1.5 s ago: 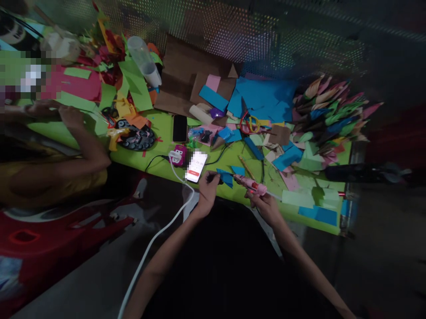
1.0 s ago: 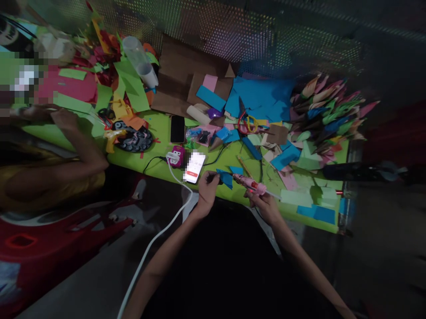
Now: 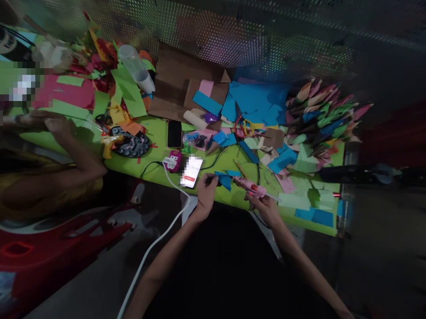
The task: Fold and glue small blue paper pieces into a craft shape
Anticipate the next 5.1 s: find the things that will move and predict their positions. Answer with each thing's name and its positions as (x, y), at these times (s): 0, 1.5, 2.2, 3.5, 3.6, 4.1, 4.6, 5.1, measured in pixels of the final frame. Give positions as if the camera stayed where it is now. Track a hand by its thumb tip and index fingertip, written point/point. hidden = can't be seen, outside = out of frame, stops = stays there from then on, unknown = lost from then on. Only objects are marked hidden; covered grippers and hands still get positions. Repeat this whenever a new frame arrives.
pink hot glue gun: (253, 188) (253, 187) (251, 187) (289, 185) stops
smaller blue paper triangle: (235, 174) (235, 174) (235, 174) (235, 174) (235, 174) (235, 174) (237, 181) (239, 186)
right hand: (247, 195)/(249, 202) (247, 194)/(247, 200) (245, 194)/(245, 199) (289, 180)/(282, 186) unknown

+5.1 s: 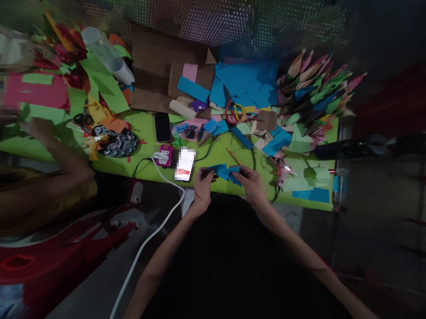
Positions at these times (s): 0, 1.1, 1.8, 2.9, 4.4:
left hand: (214, 170)/(210, 172) (219, 174)/(217, 174) (222, 173)/(219, 171) (217, 169)/(212, 173) (222, 171)/(219, 173)

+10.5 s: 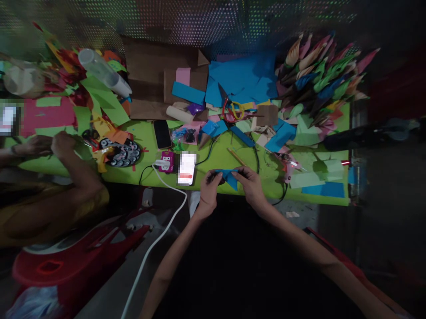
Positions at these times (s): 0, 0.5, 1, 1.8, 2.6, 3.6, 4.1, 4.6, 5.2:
yellow pencil: (236, 157) (236, 157) (236, 157) (236, 157) (239, 157) (225, 163) (227, 165) (233, 166) (241, 169)
left hand: (223, 172)/(219, 175) (225, 173)/(222, 176) (223, 173)/(220, 176) (228, 184)/(227, 175) (229, 183)/(228, 171) stops
right hand: (231, 172)/(233, 174) (230, 173)/(232, 175) (227, 174)/(232, 178) (230, 175)/(232, 178) (242, 166)/(241, 163) (224, 162)/(225, 163) (227, 163)/(228, 164) (230, 164)/(232, 165) (237, 168)/(238, 169)

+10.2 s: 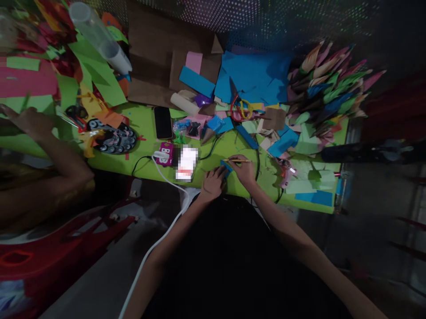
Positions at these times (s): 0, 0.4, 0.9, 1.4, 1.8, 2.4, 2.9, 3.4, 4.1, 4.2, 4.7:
yellow pencil: (238, 160) (244, 169) (247, 169) (236, 162) (238, 163) (246, 169) (234, 161) (242, 169) (233, 162) (236, 162) (243, 168)
right hand: (227, 160)/(228, 161) (236, 167)/(236, 168) (238, 167)/(237, 168) (227, 160)/(226, 162) (229, 162)/(229, 164) (237, 167)/(236, 169) (226, 160)/(225, 162) (234, 167)/(233, 169) (226, 162)/(225, 163) (227, 162)/(227, 163) (232, 167)/(232, 168)

